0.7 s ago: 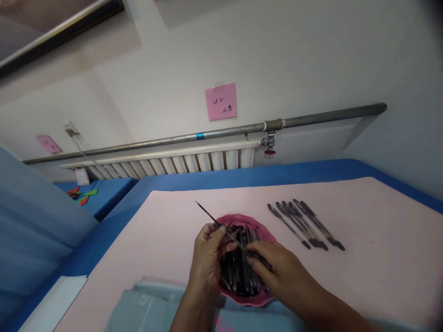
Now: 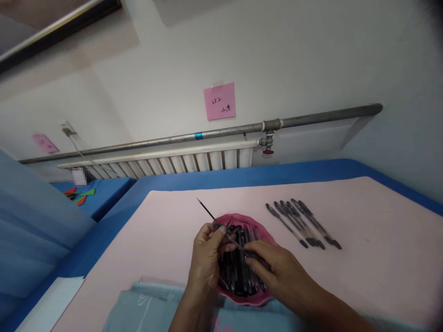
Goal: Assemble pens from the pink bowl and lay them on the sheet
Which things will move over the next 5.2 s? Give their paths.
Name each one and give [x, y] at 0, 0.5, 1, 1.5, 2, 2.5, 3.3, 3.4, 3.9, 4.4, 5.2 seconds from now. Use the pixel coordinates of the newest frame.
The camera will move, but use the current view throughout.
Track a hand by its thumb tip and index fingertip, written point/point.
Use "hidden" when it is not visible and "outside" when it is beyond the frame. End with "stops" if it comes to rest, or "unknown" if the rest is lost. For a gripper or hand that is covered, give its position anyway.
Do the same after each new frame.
clear pen barrel: [246, 252] [246, 252] [258, 235] [256, 235] [267, 233] [268, 230] [266, 231] [265, 231] [266, 232] [266, 229] [268, 228]
left hand: [228, 226]/[223, 231] [226, 224]/[226, 230] [222, 233]/[223, 232] [235, 271]/[243, 268] [244, 250]/[237, 244] [243, 242]/[234, 240] [245, 243]/[239, 243] [245, 243]/[238, 243] [246, 243]/[238, 245] [247, 244]/[240, 245] [252, 248]/[241, 247]
right hand: [249, 257]/[241, 256] [249, 256]/[241, 255] [256, 239]/[255, 239] [255, 241]/[255, 240] [266, 231]/[267, 229] [267, 229]/[269, 226] [262, 226]/[264, 232] [261, 227]/[263, 231] [261, 227]/[263, 231] [258, 232]/[257, 234] [258, 232]/[258, 234]

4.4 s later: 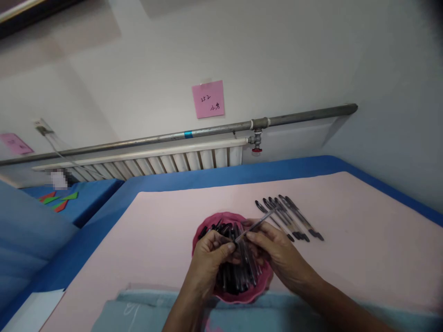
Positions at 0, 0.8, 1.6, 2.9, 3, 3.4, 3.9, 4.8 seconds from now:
clear pen barrel: [254, 226] [255, 225] [255, 226] [257, 225] [257, 225] [255, 228] [230, 253] [236, 260]
black pen end plug: [234, 243] [238, 245] [242, 247] [254, 254] [253, 254] [253, 257] hidden hidden
black rubber pen grip: hidden hidden hidden hidden hidden hidden [201, 224] [222, 242]
left hand: [236, 242]/[229, 244] [241, 246]/[230, 245] [244, 252]/[243, 253] [200, 227]/[203, 225] [202, 226]/[205, 225] [202, 228]/[206, 230] [203, 223]/[200, 221] [225, 241]/[222, 240]
right hand: [246, 230]/[246, 232] [246, 229]/[247, 232] [246, 232]/[246, 238] [248, 225]/[257, 237] [249, 225]/[258, 238] [247, 225]/[256, 238] [228, 264]/[237, 276] [229, 263]/[242, 272]

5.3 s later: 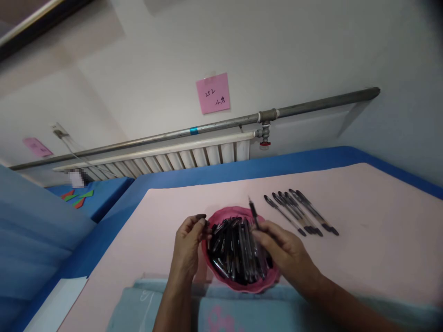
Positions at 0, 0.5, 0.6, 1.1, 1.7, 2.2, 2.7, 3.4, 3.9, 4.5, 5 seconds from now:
clear pen barrel: [260, 231] [262, 228] [262, 228] [261, 228] [259, 229] [258, 229] [259, 229] [256, 232] [259, 236] [250, 243] [253, 246]
black rubber pen grip: [253, 209] [256, 208] [255, 206] [254, 207] [252, 208] [250, 209] [250, 210] [248, 212] [249, 215] [236, 227] [236, 227]
small metal pen tip: hidden hidden hidden hidden hidden hidden hidden hidden [217, 244] [224, 210] [230, 218]
left hand: [207, 219]/[207, 218] [210, 235]/[212, 232] [215, 248]/[217, 243] [222, 253]/[220, 251] [209, 248]/[218, 253] [219, 252]/[221, 256] [224, 250]/[226, 250] [223, 246]/[224, 246] [218, 240]/[215, 238] [227, 215]/[222, 213] [235, 221]/[229, 219]
right hand: [252, 231]/[255, 241] [256, 227]/[258, 237] [256, 226]/[258, 236] [255, 225]/[256, 234] [253, 227]/[256, 236] [253, 227]/[256, 237] [254, 228]/[260, 239] [252, 231]/[259, 242] [251, 236]/[257, 246] [245, 243]/[255, 253] [248, 246]/[254, 256]

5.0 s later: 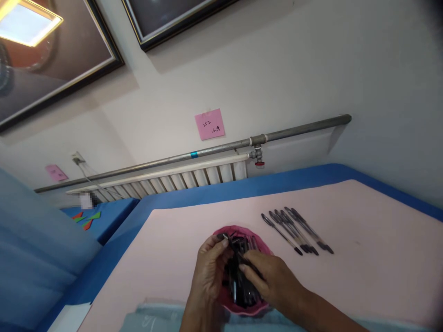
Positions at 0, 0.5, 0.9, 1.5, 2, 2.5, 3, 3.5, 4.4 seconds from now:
clear pen barrel: [248, 265] [246, 263] [245, 264] [244, 262] [239, 267] [245, 264] hidden hidden hidden
black pen end plug: hidden hidden hidden hidden hidden hidden [289, 319] [293, 327] [292, 324]
small metal pen tip: [225, 237] [224, 237] [225, 238] [219, 237] [215, 236] [224, 237] [222, 238] [217, 240] [226, 243]
left hand: [229, 240]/[225, 239] [225, 238]/[225, 237] [226, 237]/[224, 238] [222, 239]/[222, 243] [216, 236]/[215, 238] [224, 240]/[223, 239] [226, 242]/[223, 242] [217, 238]/[215, 239] [228, 243]/[227, 241]
right hand: [244, 265]/[250, 276] [241, 264]/[250, 279] [240, 264]/[248, 280] [239, 267]/[237, 268] [240, 268]/[234, 274] [241, 264]/[232, 254] [236, 257]/[234, 262] [236, 260]/[239, 267] [238, 257]/[239, 264]

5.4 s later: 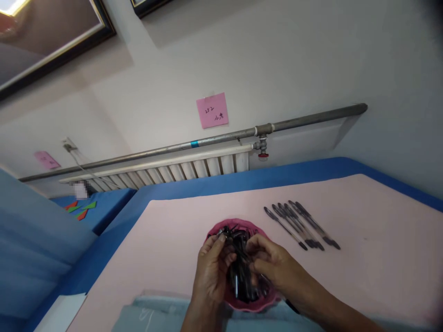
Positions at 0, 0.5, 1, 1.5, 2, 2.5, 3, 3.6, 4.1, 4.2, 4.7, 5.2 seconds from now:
black pen end plug: [292, 307] [290, 303] [287, 298] hidden hidden hidden hidden hidden hidden hidden hidden [298, 311]
small metal pen tip: [223, 233] [233, 239] [234, 239] [226, 236] [224, 235] [223, 235] [221, 234] [238, 244] hidden hidden hidden [240, 242]
left hand: [228, 235]/[226, 236] [237, 239]/[235, 240] [236, 240]/[237, 243] [230, 237]/[227, 238] [234, 241]/[231, 243] [232, 240]/[226, 243] [225, 236]/[221, 234] [242, 247]/[238, 244] [241, 244]/[240, 244] [242, 243]/[240, 244] [244, 245]/[243, 250] [243, 244]/[242, 246]
right hand: [253, 264]/[247, 251] [250, 257]/[254, 251] [250, 255]/[253, 248] [244, 256]/[239, 248] [244, 253]/[240, 255] [246, 260]/[240, 253] [248, 258]/[242, 258] [249, 255]/[244, 253] [250, 255]/[250, 254] [249, 252]/[251, 252] [250, 255]/[252, 255] [248, 248]/[253, 251]

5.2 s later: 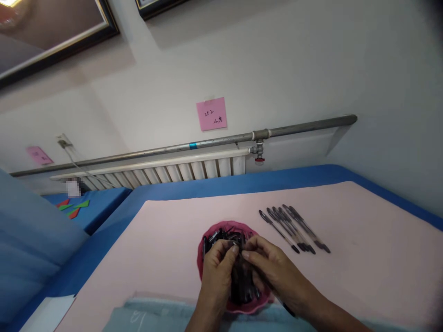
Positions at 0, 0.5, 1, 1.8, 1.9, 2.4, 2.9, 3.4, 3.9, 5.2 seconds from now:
clear pen barrel: hidden [252, 260] [255, 263] [249, 266] [250, 268] [249, 273] [258, 255] stops
black rubber pen grip: hidden [234, 248] [237, 249] [229, 249] [229, 249] [230, 254] [238, 234] stops
small metal pen tip: [235, 243] hidden hidden hidden hidden hidden [231, 225] [232, 223] [234, 222] [232, 226]
left hand: [238, 245]/[237, 248] [229, 239]/[229, 241] [230, 243]/[229, 246] [220, 239]/[220, 242] [220, 239]/[220, 242] [220, 241]/[219, 245] [215, 273]/[220, 274] [218, 267]/[222, 272] [211, 256]/[218, 257] [212, 264]/[214, 262]
right hand: [243, 250]/[247, 253] [257, 268]/[255, 269] [261, 270]/[258, 276] [257, 275]/[251, 266] [258, 274]/[252, 271] [251, 275]/[253, 283] [259, 256]/[261, 263] stops

